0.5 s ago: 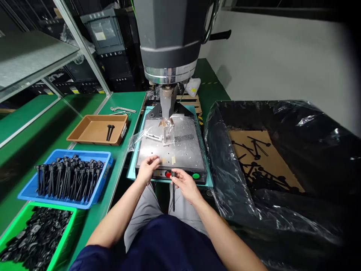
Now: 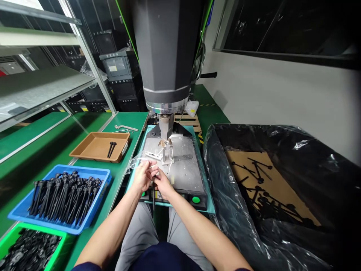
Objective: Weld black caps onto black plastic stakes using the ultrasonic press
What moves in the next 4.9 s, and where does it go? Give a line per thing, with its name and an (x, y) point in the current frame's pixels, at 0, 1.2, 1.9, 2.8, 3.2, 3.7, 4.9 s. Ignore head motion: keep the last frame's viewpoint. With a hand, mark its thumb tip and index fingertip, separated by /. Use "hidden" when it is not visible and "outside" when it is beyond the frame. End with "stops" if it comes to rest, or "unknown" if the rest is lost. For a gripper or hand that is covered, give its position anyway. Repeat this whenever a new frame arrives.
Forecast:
black plastic stake: (154, 193) (168, 153) stops
small black cap: (153, 174) (168, 143) stops
clear plastic film: (141, 160) (152, 147) (158, 148) (159, 141) (160, 146) (156, 149) (159, 152)
left hand: (149, 161)/(149, 163) (148, 149)/(151, 151) (147, 150)/(151, 151) (146, 146)/(146, 147) (145, 152)/(146, 155) (146, 154)/(148, 155) (146, 161)/(146, 163)
right hand: (152, 177)/(153, 170) (166, 144)/(166, 140) (169, 145)/(170, 140) (179, 142)/(179, 137) (177, 157)/(177, 150) (190, 172)/(180, 166) (188, 176)/(191, 175)

